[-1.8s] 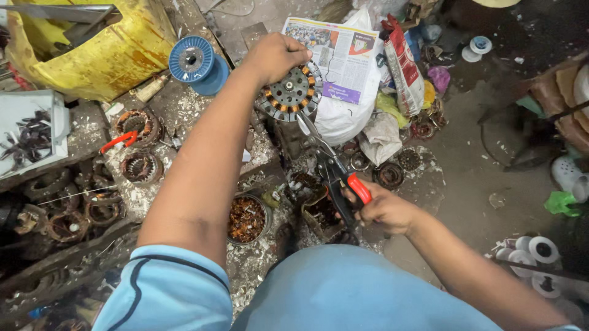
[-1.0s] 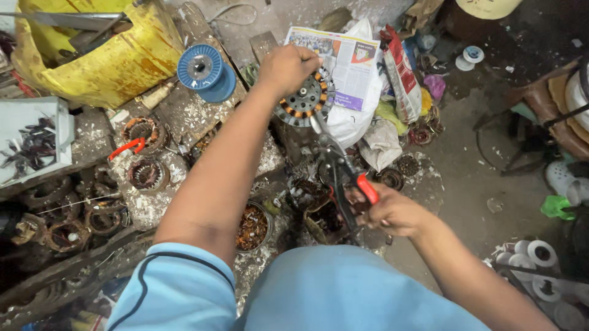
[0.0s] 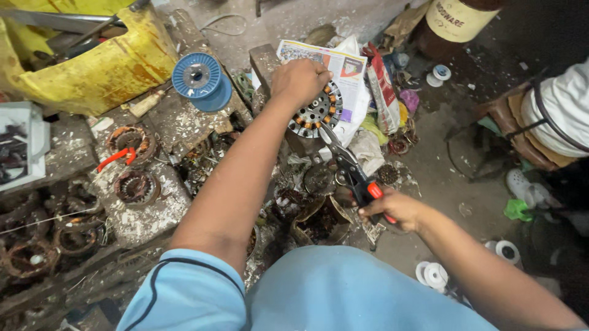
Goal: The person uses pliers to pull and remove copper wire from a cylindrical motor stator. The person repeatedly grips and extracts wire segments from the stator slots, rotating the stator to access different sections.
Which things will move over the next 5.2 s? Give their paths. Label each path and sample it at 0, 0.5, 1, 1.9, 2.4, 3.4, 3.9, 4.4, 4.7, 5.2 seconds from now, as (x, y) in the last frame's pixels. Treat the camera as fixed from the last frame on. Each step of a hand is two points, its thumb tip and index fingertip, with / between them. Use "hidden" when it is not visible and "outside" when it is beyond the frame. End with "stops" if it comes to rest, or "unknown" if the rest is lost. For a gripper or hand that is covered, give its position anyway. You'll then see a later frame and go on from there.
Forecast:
round motor stator with copper coils: (312, 107) (318, 109) (317, 108) (306, 104) (307, 104) (307, 100) (302, 101) (301, 98) (303, 99) (305, 95)
large pliers with red and black handles: (352, 171) (351, 173) (347, 167) (341, 170) (344, 166) (347, 164) (349, 171) (347, 171) (343, 168) (337, 162)
left hand: (330, 75)/(327, 73) (336, 76)/(332, 75) (336, 78)/(332, 76) (326, 74)/(323, 72) (325, 73)/(323, 72) (300, 60)/(293, 59) (310, 66)/(311, 64) (309, 66)/(309, 62) (309, 65)/(310, 61) (313, 64)/(315, 60)
right hand: (360, 214)/(353, 204) (361, 215)/(362, 209) (361, 204)/(364, 188) (364, 215)/(351, 195) (355, 205)/(352, 202) (373, 216)/(370, 178) (381, 226)/(359, 195) (379, 227)/(357, 193) (367, 219)/(357, 189) (372, 225)/(355, 191)

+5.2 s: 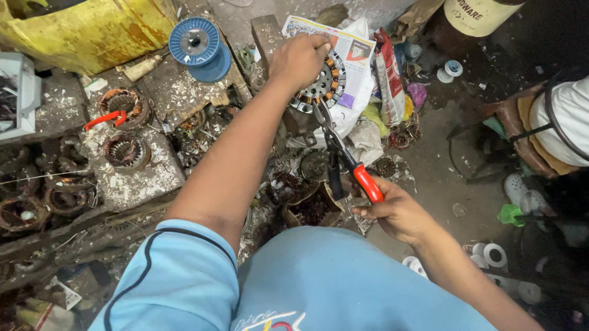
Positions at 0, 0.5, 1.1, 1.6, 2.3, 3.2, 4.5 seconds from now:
large pliers with red and black handles: (341, 153) (346, 155) (345, 154) (345, 152) (348, 152) (355, 151) (345, 161)
left hand: (327, 47)/(328, 44) (326, 49)/(328, 47) (327, 49)/(328, 49) (329, 46)/(331, 43) (329, 48)/(330, 44) (331, 47)/(332, 45) (339, 54)/(337, 33)
right hand: (370, 219)/(355, 184) (378, 222)/(358, 184) (372, 222)/(353, 185) (378, 221)/(359, 191) (368, 204)/(359, 190) (357, 196)/(357, 188) (372, 223)/(344, 193)

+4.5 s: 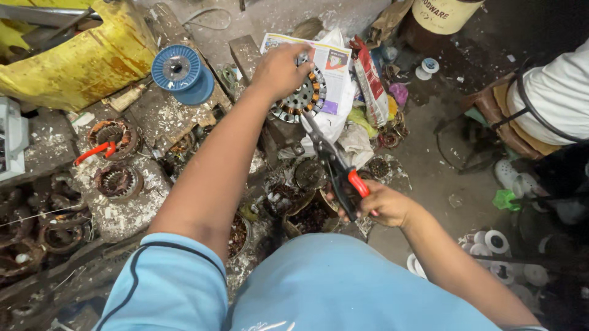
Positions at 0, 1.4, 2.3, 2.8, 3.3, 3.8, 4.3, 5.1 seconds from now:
large pliers with red and black handles: (333, 165) (328, 164) (329, 160) (328, 156) (324, 152) (331, 163) (337, 161) (328, 162)
left hand: (315, 64)/(311, 45) (312, 80)/(302, 63) (312, 74)/(303, 58) (313, 77)/(305, 61) (314, 74)/(306, 57) (301, 67)/(282, 52) (310, 74)/(300, 59) (316, 81)/(311, 64)
right hand: (365, 222)/(336, 195) (354, 206)/(343, 185) (340, 191)/(350, 184) (328, 189)/(344, 190) (330, 188)/(349, 179) (357, 216)/(343, 190) (356, 212)/(340, 189) (326, 190)/(332, 196)

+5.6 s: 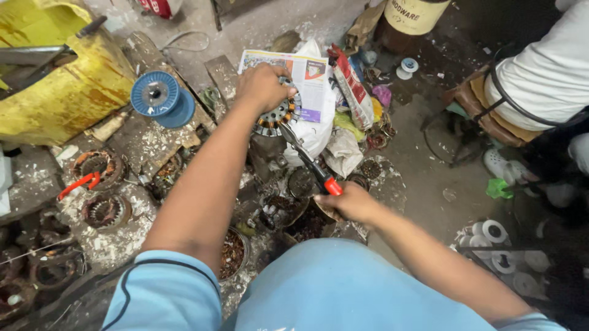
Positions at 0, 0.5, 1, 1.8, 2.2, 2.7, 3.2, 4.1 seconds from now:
large pliers with red and black handles: (313, 165) (316, 161) (318, 163) (326, 189) (320, 175) (313, 172) (315, 169) (317, 169)
left hand: (297, 91)/(290, 76) (296, 90)/(289, 73) (301, 97)/(298, 81) (294, 103)/(263, 73) (293, 102)/(263, 74) (292, 108)/(264, 75) (291, 108)/(267, 76) (296, 115)/(272, 76)
right hand: (317, 200)/(332, 205) (321, 196)/(337, 196) (333, 208)/(329, 194) (362, 230)/(340, 209) (349, 221)/(328, 193) (343, 214)/(323, 183) (329, 202)/(318, 193) (329, 194)/(338, 185)

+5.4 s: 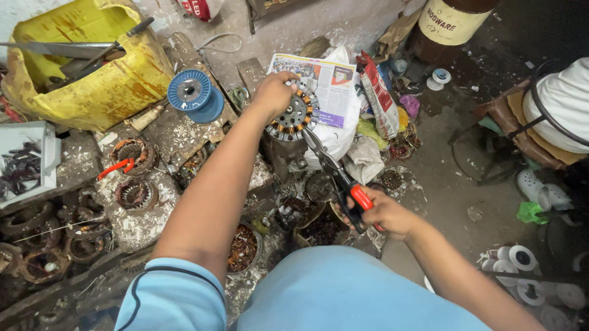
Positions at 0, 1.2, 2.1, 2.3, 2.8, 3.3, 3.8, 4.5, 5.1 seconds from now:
large pliers with red and black handles: (339, 177) (334, 169) (331, 171) (328, 170) (349, 184) (337, 175) (330, 167) (331, 173) (333, 174)
left hand: (296, 87)/(295, 80) (299, 87)/(301, 78) (305, 88)/(306, 80) (308, 90)/(308, 78) (311, 92)/(289, 73) (308, 94)/(289, 78) (307, 98)/(291, 80) (307, 95)/(289, 76) (310, 96)/(292, 75)
right hand: (365, 222)/(353, 206) (337, 202)/(345, 197) (331, 199)/(339, 205) (333, 202)/(333, 202) (370, 235)/(356, 215) (356, 217)/(347, 204) (339, 202)/(353, 188) (338, 205)/(334, 198) (335, 201)/(333, 191)

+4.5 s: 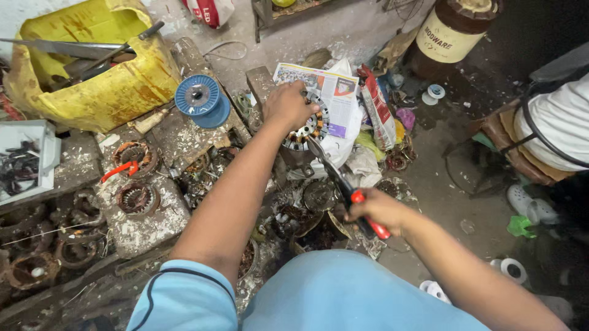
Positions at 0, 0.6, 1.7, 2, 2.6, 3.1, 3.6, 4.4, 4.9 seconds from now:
large pliers with red and black handles: (341, 184) (343, 184) (351, 190) (341, 188) (338, 184) (340, 181) (355, 209) (345, 186) (341, 185)
left hand: (320, 107)/(303, 87) (323, 108)/(305, 87) (324, 114)/(317, 93) (324, 119)/(320, 97) (325, 120)/(320, 94) (325, 120)/(321, 95) (329, 119)/(295, 87) (326, 121)/(308, 84) (329, 124)/(308, 85)
right hand: (348, 216)/(343, 209) (344, 211)/(342, 201) (379, 238)/(360, 212) (365, 233)/(349, 213) (346, 225)/(337, 219) (341, 214)/(348, 218) (374, 252)/(372, 218) (367, 225)/(343, 204) (348, 218)/(342, 216)

